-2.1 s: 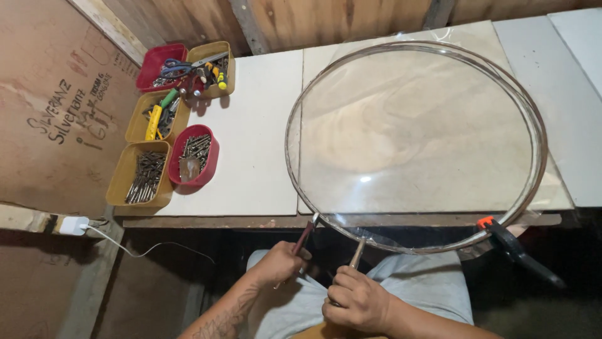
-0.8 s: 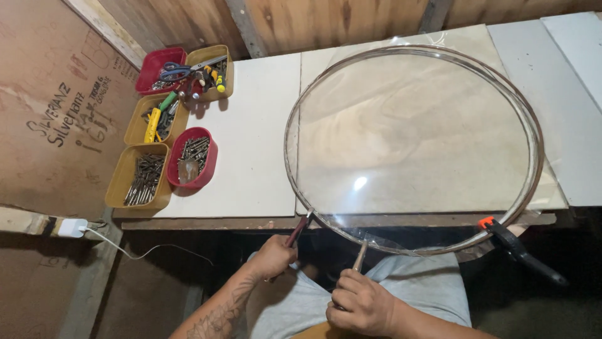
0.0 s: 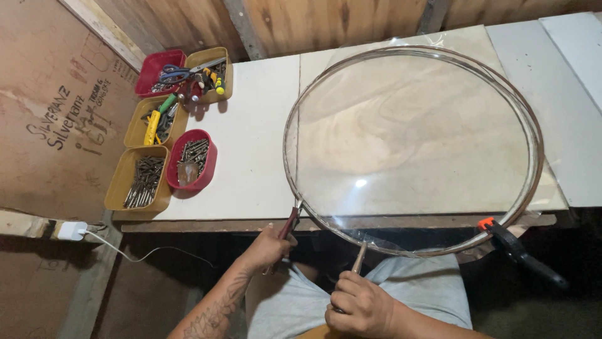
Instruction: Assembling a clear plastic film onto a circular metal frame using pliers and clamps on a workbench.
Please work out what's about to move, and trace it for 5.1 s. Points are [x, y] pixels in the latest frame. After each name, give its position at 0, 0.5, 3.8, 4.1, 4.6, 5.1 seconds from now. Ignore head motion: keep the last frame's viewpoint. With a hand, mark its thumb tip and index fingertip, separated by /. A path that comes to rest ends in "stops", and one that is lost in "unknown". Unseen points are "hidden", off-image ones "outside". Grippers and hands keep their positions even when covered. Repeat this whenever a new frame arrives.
circular metal frame with clear film: [413, 151] [412, 151] [438, 164] [411, 154] [394, 136] [387, 132]
red-handled pliers: [288, 227] [289, 225] [292, 216] [266, 225] [258, 180] [256, 170]
silver locking pliers: [357, 266] [355, 266] hidden [359, 257] [333, 223] [334, 218]
black spring clamp with orange tips: [516, 250] [515, 250] [575, 240] [527, 253] [480, 225] [479, 217]
left hand: [288, 249]/[290, 248] [290, 247]/[283, 247] [293, 237]/[297, 234] [277, 239]/[276, 241] [268, 200]/[255, 183] [267, 192]/[256, 181]

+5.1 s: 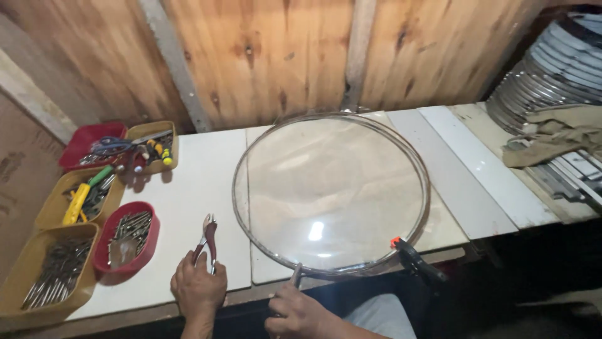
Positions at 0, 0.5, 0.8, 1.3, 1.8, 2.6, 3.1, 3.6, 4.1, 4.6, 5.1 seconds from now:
circular metal frame with clear film: [331, 194] [332, 197] [337, 197] [339, 193] [342, 196] [339, 192] stops
silver locking pliers: [294, 279] [298, 281] [301, 282] [298, 280] [300, 289] [264, 305] [292, 333] [322, 313] [326, 313] [330, 311] [324, 309]
left hand: [218, 263]/[205, 253] [218, 264]/[205, 254] [219, 262]/[198, 245] [259, 309]/[268, 298] [318, 304]/[335, 295] [236, 316]/[283, 297] outside outside/[332, 317] outside/[326, 302] outside/[340, 303] outside/[337, 324]
right hand: [267, 322]/[276, 325] [269, 319]/[275, 324] [269, 336]/[281, 329] [270, 327]/[255, 319] [287, 331]/[257, 318] [337, 296]/[334, 291] [328, 271]/[339, 286] [333, 268]/[341, 286] [333, 268]/[344, 286] [333, 268]/[345, 285] [330, 273]/[336, 285]

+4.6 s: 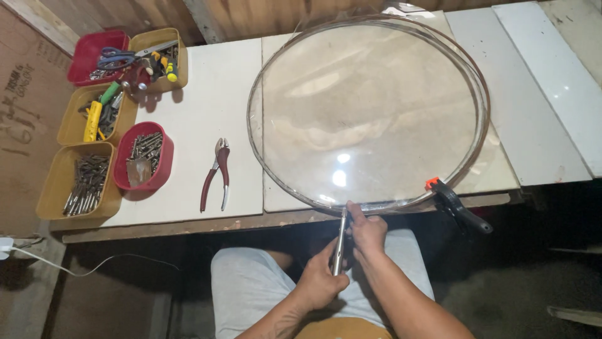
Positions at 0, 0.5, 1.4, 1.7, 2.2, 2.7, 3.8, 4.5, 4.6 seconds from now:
circular metal frame with clear film: [368, 114] [365, 114] [358, 118] [359, 119] [358, 120] [358, 121] [360, 120] [355, 116] [356, 116]
silver locking pliers: [340, 244] [333, 241] [312, 248] [315, 248] [314, 247] [313, 248] [308, 235] [310, 229] [310, 229]
black spring clamp with orange tips: [455, 204] [448, 207] [431, 221] [431, 222] [430, 221] [428, 226] [435, 218] [442, 212] [445, 211]
left hand: [341, 278]/[351, 236] [335, 274]/[345, 256] [310, 282]/[318, 271] [315, 277]/[317, 275] [315, 279]/[319, 275] [313, 280]/[317, 277] [308, 264]/[298, 273] [224, 196]/[210, 188] [222, 198]/[214, 199]
right hand: [349, 201]/[359, 220] [345, 206]/[350, 218] [329, 214]/[334, 234] [329, 214]/[339, 233] [328, 214]/[331, 235] [340, 229]/[335, 239] [293, 289]/[266, 288] [279, 278]/[275, 290] [278, 279]/[277, 291]

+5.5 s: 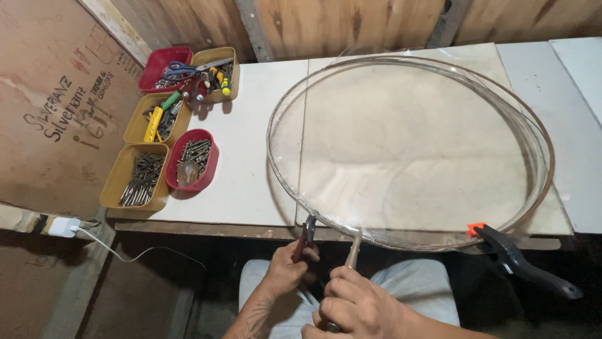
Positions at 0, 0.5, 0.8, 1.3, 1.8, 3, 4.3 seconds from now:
red-handled pliers: [302, 243] [301, 242] [308, 245] [308, 244] [312, 244] [330, 253] [305, 258]
black spring clamp with orange tips: [515, 260] [513, 261] [511, 260] [509, 257] [504, 258] [503, 259] [481, 265]
left hand: [302, 268]/[315, 260] [300, 263]/[312, 260] [307, 267]/[324, 249] [307, 269]/[322, 263] [310, 268]/[325, 268] [339, 266]/[332, 274] [308, 277]/[311, 283]

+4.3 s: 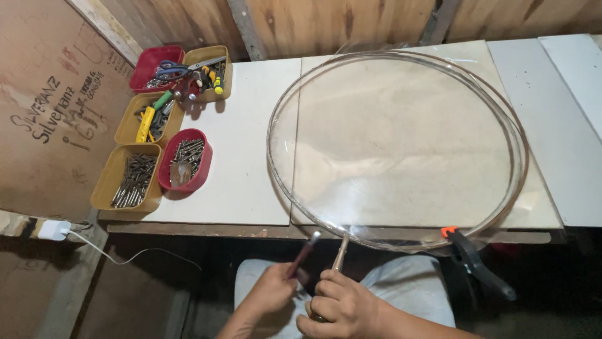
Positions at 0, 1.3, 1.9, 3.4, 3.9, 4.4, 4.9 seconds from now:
red-handled pliers: [300, 258] [289, 251] [291, 249] [293, 250] [298, 253] [296, 253] [301, 253]
black spring clamp with orange tips: [473, 262] [467, 265] [465, 267] [455, 269] [456, 266] [451, 267] [451, 265]
left hand: [303, 278]/[306, 283] [285, 279]/[291, 277] [281, 274]/[293, 277] [295, 274]/[284, 272] [298, 280]/[292, 280] [295, 275]/[294, 278] [297, 279]/[302, 282]
right hand: [303, 314]/[303, 318] [302, 322]/[307, 318] [304, 329]/[309, 318] [301, 309]/[304, 315] [299, 306]/[302, 314] [297, 302]/[300, 311] [298, 301]/[299, 309]

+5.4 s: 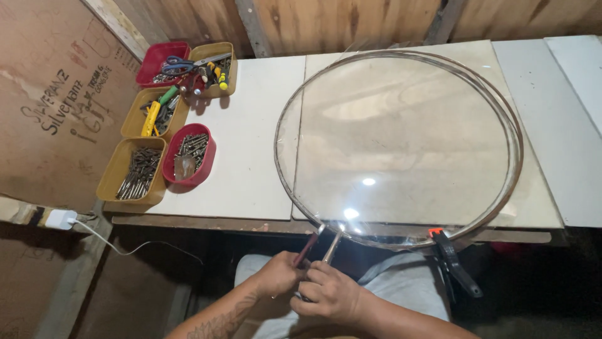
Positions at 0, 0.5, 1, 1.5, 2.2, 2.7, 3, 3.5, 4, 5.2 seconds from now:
red-handled pliers: [305, 250] [306, 250] [308, 253] [308, 253] [296, 246] [298, 245] [294, 244] [297, 241] [295, 248] [299, 250]
silver locking pliers: [329, 254] [330, 254] [331, 255] [335, 257] [348, 264] [349, 266] [351, 266] [352, 265] [349, 269] [348, 268]
black spring clamp with orange tips: [452, 261] [450, 260] [452, 260] [458, 262] [474, 263] [473, 265] [478, 263] [479, 265] [476, 267] [473, 268]
left hand: [308, 276]/[307, 278] [304, 272]/[300, 274] [306, 279]/[306, 279] [305, 278]/[308, 279] [294, 271]/[288, 269] [295, 268]/[297, 271] [294, 267]/[292, 271] [293, 264]/[291, 264] [294, 270]/[297, 274] [299, 273]/[295, 274]
right hand: [297, 291]/[296, 300] [298, 292]/[301, 299] [299, 293]/[300, 300] [304, 299]/[307, 305] [318, 310]/[319, 315] [319, 313]/[321, 316] [321, 316]/[324, 318] [318, 326]/[324, 318] [318, 318]/[322, 317] [317, 315]/[321, 317]

